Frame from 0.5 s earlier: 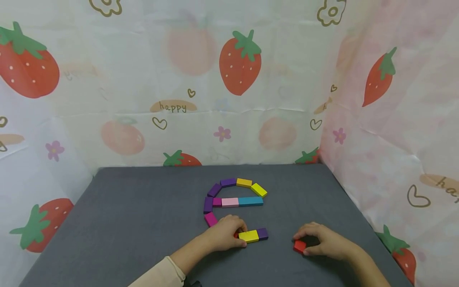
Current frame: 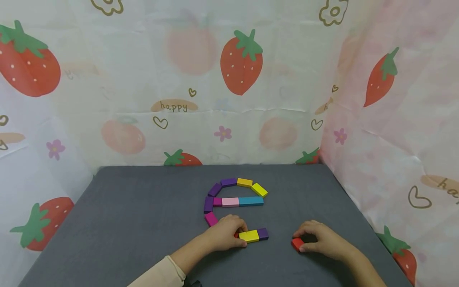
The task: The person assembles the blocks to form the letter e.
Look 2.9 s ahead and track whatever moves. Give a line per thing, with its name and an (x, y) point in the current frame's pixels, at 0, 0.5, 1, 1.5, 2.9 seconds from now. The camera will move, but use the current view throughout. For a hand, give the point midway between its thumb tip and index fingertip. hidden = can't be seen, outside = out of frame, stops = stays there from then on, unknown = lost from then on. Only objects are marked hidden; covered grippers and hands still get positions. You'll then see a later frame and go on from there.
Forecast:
small red block: (298, 244) (297, 243) (289, 234) (277, 230) (272, 231)
right hand: (288, 236) (288, 237) (281, 229) (271, 225) (264, 226)

